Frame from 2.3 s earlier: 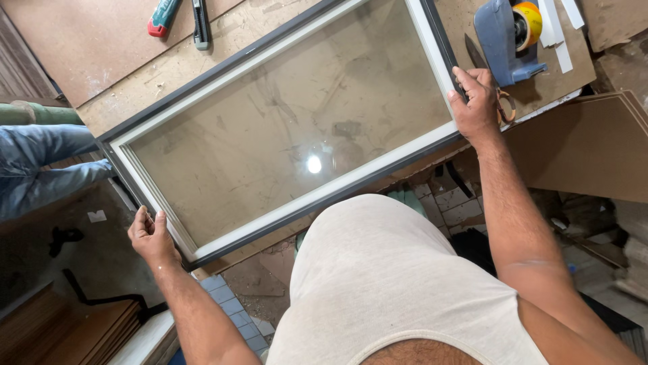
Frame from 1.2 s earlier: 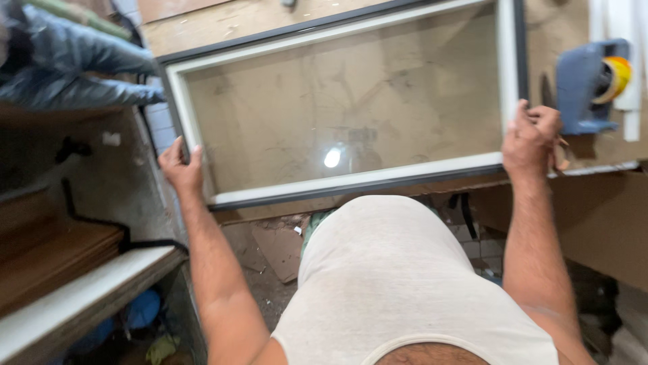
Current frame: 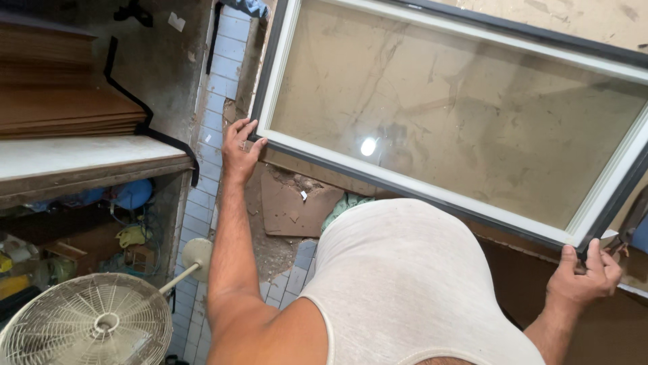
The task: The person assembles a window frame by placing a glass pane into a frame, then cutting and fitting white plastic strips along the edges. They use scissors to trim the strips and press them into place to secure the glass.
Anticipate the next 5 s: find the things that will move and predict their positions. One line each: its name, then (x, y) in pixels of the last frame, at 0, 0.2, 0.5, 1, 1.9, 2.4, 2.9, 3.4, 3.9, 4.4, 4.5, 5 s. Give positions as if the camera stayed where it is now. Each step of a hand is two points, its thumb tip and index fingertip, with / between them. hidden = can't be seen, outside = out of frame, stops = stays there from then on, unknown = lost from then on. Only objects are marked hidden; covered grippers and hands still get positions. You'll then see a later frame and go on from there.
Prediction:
white plastic strip: hidden hidden hidden hidden hidden hidden outside outside (407, 167) (418, 182) (418, 180) (419, 175)
left hand: (265, 140)/(255, 120) (266, 144)/(256, 125) (266, 135)/(260, 125) (264, 144)/(252, 114) (270, 140)/(243, 123) (356, 195)/(343, 185) (491, 257)/(483, 250) outside (348, 137)/(327, 142) (327, 144)/(277, 122) (317, 138)/(274, 118) (291, 137)/(273, 123)
right hand: (565, 254)/(591, 245) (566, 255)/(589, 245) (573, 257)/(590, 245) (566, 251)/(587, 246) (569, 258)/(582, 248) outside outside outside (592, 230)/(604, 228) (583, 244)/(606, 239) (586, 244)/(606, 237) (588, 241)/(603, 239)

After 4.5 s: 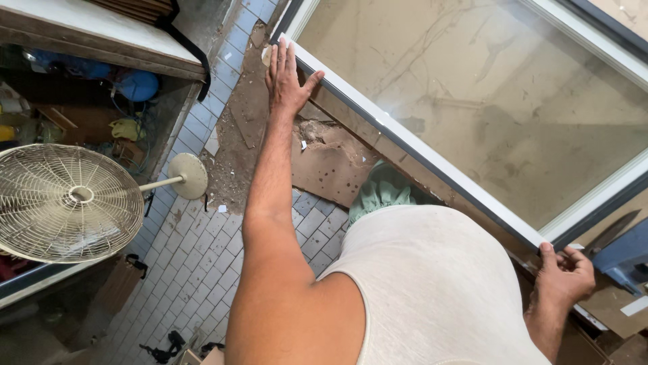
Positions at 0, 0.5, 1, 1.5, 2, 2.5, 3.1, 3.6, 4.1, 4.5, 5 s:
left hand: (326, 70)/(290, 36) (302, 63)/(287, 43) (304, 74)/(272, 55) (358, 121)/(347, 105) outside outside outside outside outside outside outside
right hand: (544, 248)/(564, 247) (546, 246)/(561, 249) outside outside outside outside outside outside outside outside outside

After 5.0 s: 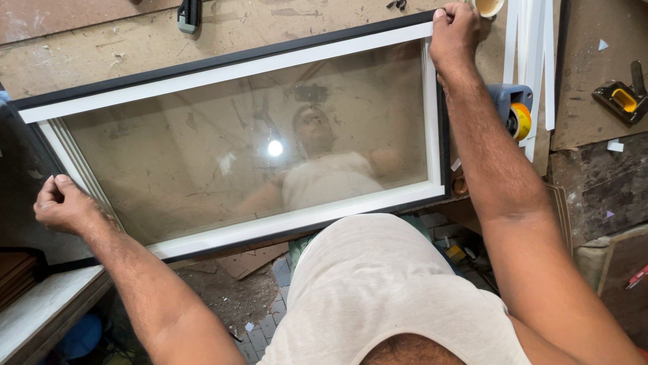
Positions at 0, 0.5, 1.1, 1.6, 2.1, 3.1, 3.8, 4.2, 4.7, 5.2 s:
dark-edged frame with glass pane: (246, 142) (250, 143) (249, 143) (274, 136) (274, 136) (274, 136) (274, 136) (274, 136) (274, 136) (282, 132)
white plastic strip: (287, 221) (287, 221) (287, 221) (287, 221) (287, 221) (299, 218) stops
white plastic strip: (231, 72) (230, 74) (230, 74) (240, 67) (256, 61) (226, 48) stops
left hand: (58, 177)/(59, 177) (60, 179)/(59, 178) (60, 179)/(60, 179) (56, 169)/(53, 170) (74, 123)/(31, 109) (112, 256)/(106, 253) (107, 245)/(101, 243) stops
right hand: (440, 11)/(441, 12) (446, 15)/(448, 10) (441, 14)/(447, 15) (393, 76)/(425, 35) (376, 78)/(415, 35) (441, 181)/(448, 176) (434, 166)/(441, 171) (438, 169)/(441, 168) (439, 179)/(444, 172) (435, 179)/(443, 173)

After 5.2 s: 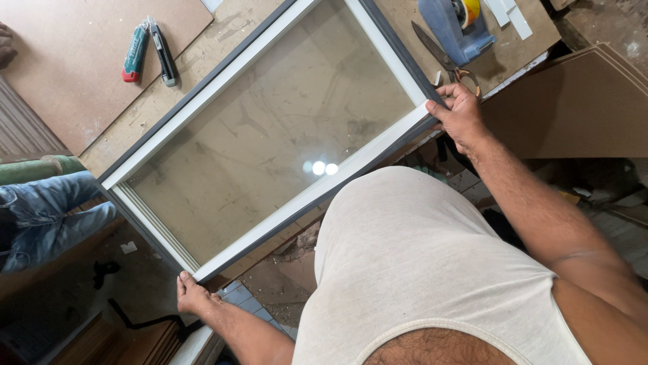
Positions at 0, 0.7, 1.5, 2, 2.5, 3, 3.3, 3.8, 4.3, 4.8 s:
dark-edged frame with glass pane: (268, 127) (273, 127) (255, 137) stops
white plastic strip: (314, 191) (316, 189) (318, 185) (316, 190) (311, 193) (308, 193) (307, 194) (300, 198) (299, 201) (285, 203)
left hand: (182, 272)/(181, 273) (186, 270)/(184, 274) (181, 270)/(179, 272) (184, 276)/(181, 274) (192, 276)/(182, 272) (213, 282)/(188, 282) (203, 283)/(181, 284) (202, 287)/(187, 285) (199, 289)/(186, 288) (277, 242)/(259, 247)
right hand: (428, 103)/(434, 94) (427, 105)/(427, 100) (429, 100)/(444, 96) (424, 133)/(426, 115) (428, 129)/(429, 113) (447, 118)/(442, 108) (441, 114)/(440, 106) (427, 121)/(423, 106) (428, 122)/(425, 104) outside

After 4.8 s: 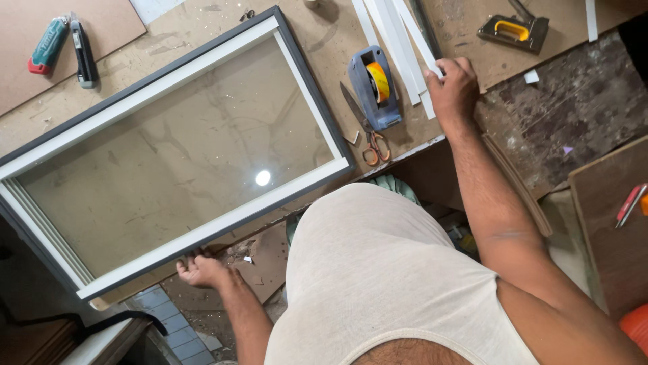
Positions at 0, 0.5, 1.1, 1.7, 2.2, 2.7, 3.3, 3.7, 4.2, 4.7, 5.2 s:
white plastic strip: (400, 10) (400, 10) outside (394, 80) outside (214, 215) (137, 312) (130, 336) (112, 360) (112, 350) outside
left hand: (196, 259)/(176, 262) (251, 267)/(236, 269) (258, 231)/(246, 228) (413, 78)/(400, 44) (215, 153)/(215, 135) (196, 217)/(206, 176) (159, 294)/(181, 264) (141, 331)/(167, 293) (143, 340)/(167, 310) outside/(79, 337) outside/(163, 359)
right hand: (423, 76)/(435, 68) (402, 89)/(417, 75) (410, 78)/(418, 76) (484, 97)/(495, 81) (517, 3)/outside (317, 180)/(313, 178) (293, 276)/(259, 259) (261, 307)/(236, 298) (244, 338)/(224, 337) (249, 300)/(238, 292) (240, 318)/(219, 292)

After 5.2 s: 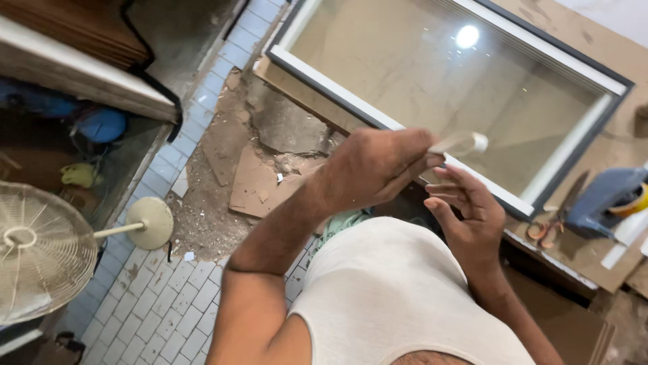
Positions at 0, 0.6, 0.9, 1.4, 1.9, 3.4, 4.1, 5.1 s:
white plastic strip: (446, 145) (343, 198) (309, 198) (298, 184) (289, 160) (252, 202) (336, 158) (472, 115)
copper-handled scissors: (559, 216) (559, 216) (558, 213) (534, 232) (393, 198) (428, 169) (593, 274) hidden
left hand: (427, 161)/(423, 154) (400, 202)/(387, 205) (370, 181)/(363, 189) (343, 163)/(340, 172) (300, 153)/(316, 159) (249, 154)/(268, 153) (336, 141)/(342, 130) (488, 110)/(481, 99)
right hand: (428, 203)/(446, 171) (533, 191)/(521, 195) (542, 228)/(551, 234) (531, 234)/(518, 229) (393, 243)/(404, 234) (416, 200)/(434, 209) (563, 270)/(559, 292) (589, 228)/(592, 223)

